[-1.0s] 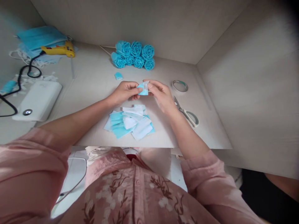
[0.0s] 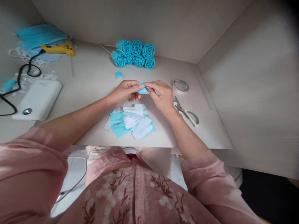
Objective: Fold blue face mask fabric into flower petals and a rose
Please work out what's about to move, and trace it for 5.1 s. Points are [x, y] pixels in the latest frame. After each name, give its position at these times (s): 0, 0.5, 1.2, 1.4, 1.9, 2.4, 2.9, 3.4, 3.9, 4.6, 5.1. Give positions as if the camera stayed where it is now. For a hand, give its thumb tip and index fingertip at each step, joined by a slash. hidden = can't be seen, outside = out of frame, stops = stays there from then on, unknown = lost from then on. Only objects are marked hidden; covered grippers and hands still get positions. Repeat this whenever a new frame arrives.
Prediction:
blue and white mask fabric petal: [143, 90] [142, 90] [141, 85] [142, 83] [145, 82] [147, 84] [147, 89] [147, 89] [145, 91] [145, 90] [146, 93]
left hand: [147, 86]/[140, 93] [144, 86]/[138, 91] [142, 78]/[137, 88] [144, 77]/[140, 89] [146, 83]/[144, 91] [147, 86]/[143, 96] [147, 88]/[140, 96] [144, 87]/[140, 93] [147, 88]/[140, 92] [146, 86]/[140, 93] [147, 90]/[141, 94]
right hand: [147, 88]/[141, 87] [149, 84]/[144, 75] [139, 95]/[139, 84] [141, 91]/[141, 89] [144, 87]/[146, 82] [145, 88]/[146, 74] [146, 87]/[144, 80] [146, 85]/[145, 77] [145, 86]/[144, 77] [146, 86]/[144, 76] [145, 86]/[145, 86]

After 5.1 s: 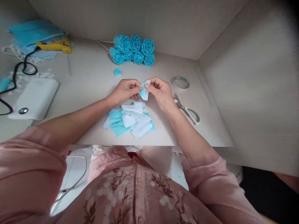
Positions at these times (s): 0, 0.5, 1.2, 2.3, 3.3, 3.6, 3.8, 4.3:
blue and white mask fabric petal: [145, 90] [143, 90] [140, 85] [140, 84] [143, 83] [144, 85] [142, 86] [141, 86]
left hand: [146, 88]/[140, 92] [146, 85]/[140, 90] [142, 80]/[137, 84] [142, 79]/[137, 84] [145, 82]/[139, 86] [146, 83]/[140, 88] [146, 86]/[141, 88] [144, 87]/[140, 89]
right hand: [144, 83]/[144, 84] [145, 85]/[142, 87] [151, 83]/[141, 74] [145, 90]/[140, 78] [142, 86]/[143, 72] [142, 86]/[143, 74] [141, 87]/[142, 75] [145, 84]/[143, 76]

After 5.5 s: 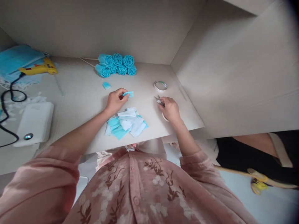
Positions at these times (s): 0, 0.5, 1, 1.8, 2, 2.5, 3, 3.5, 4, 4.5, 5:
blue and white mask fabric petal: [128, 94] [128, 93] [134, 95] [129, 100] [129, 99] [128, 99] [128, 99] [132, 100] [132, 96] [129, 95] [127, 94]
small white tape piece: [159, 101] [159, 101] [164, 99] [131, 96] [131, 96] [130, 96] hidden hidden hidden hidden hidden
left hand: [129, 95]/[128, 96] [128, 94]/[127, 95] [136, 96]/[133, 98] [131, 100]/[128, 102] [131, 99]/[128, 102] [131, 98]/[128, 101] [129, 97]/[126, 102] [133, 96]/[130, 101] [131, 98]/[128, 100] [130, 98]/[126, 100] [127, 96]/[125, 99]
right hand: [161, 105]/[160, 100] [163, 102]/[161, 104] [166, 100]/[165, 101] [136, 99]/[132, 100] [135, 99]/[132, 100] [134, 100]/[131, 102] [133, 100]/[129, 98] [132, 98]/[129, 90] [133, 96]/[130, 89] [143, 89]/[140, 85] [160, 103]/[158, 101]

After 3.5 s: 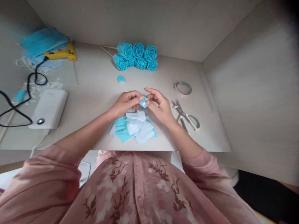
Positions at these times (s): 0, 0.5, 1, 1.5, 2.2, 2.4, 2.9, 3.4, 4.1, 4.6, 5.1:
blue and white mask fabric petal: [144, 102] [145, 97] [142, 96] [140, 94] [140, 93] [143, 95] [144, 98] [144, 99] [143, 99] [141, 99] [145, 98]
small white tape piece: hidden hidden hidden [175, 106] [180, 104] [178, 98] [150, 94] [151, 94] [146, 95] hidden hidden
left hand: [145, 99]/[142, 103] [144, 100]/[139, 101] [142, 99]/[137, 101] [139, 97]/[137, 99] [142, 97]/[137, 99] [145, 98]/[140, 102] [145, 101]/[141, 106] [146, 101]/[142, 107] [145, 99]/[142, 105] [144, 98]/[143, 103] [146, 98]/[142, 102]
right hand: [145, 101]/[144, 90] [146, 98]/[145, 89] [160, 91]/[157, 85] [176, 109]/[175, 106] [182, 104]/[180, 105] [181, 98]/[178, 99] [152, 96]/[149, 96] [152, 96]/[150, 96] [149, 99]/[146, 98] [147, 103]/[143, 100] [149, 97]/[146, 87]

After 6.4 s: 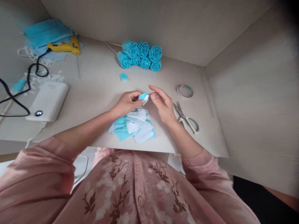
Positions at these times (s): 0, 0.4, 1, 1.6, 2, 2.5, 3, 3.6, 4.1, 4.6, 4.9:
blue and white mask fabric petal: [143, 98] [146, 96] [146, 98] [148, 100] [148, 100] [148, 104] [149, 97] [145, 99] [145, 99] [147, 103] [147, 101]
left hand: [147, 102]/[143, 102] [145, 96]/[140, 98] [146, 101]/[138, 102] [147, 101]/[142, 101] [147, 101]/[141, 103] [149, 105]/[142, 107] [145, 96]/[143, 102] [145, 100]/[141, 101] [147, 100]/[143, 100] [148, 103]/[141, 103] [148, 100]/[143, 99]
right hand: [151, 95]/[148, 86] [149, 97]/[147, 87] [149, 96]/[146, 90] [152, 93]/[148, 87] [147, 98]/[145, 88] [149, 96]/[146, 87] [147, 99]/[148, 83] [146, 101]/[147, 84] [147, 100]/[147, 85] stops

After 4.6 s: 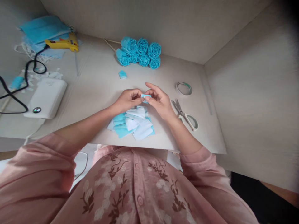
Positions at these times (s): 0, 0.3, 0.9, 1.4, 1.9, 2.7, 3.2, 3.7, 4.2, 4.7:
blue and white mask fabric petal: [146, 98] [146, 96] [114, 69] [116, 72] [114, 67] [111, 60] [103, 52] [104, 52] [96, 59] [103, 65]
small folded blue petal: [122, 75] [122, 75] [122, 75] [122, 75] [122, 72] [115, 67] [110, 64] stops
left hand: [147, 100]/[140, 100] [148, 96]/[142, 96] [107, 75]/[112, 73] [121, 76]/[120, 69] [125, 77]/[126, 71] [117, 64]/[116, 61] unknown
right hand: [146, 96]/[144, 84] [147, 95]/[146, 84] [154, 89]/[151, 84] [153, 90]/[149, 86] [152, 90]/[149, 87] [152, 91]/[148, 88] [151, 91]/[147, 89] [150, 92]/[147, 91] stops

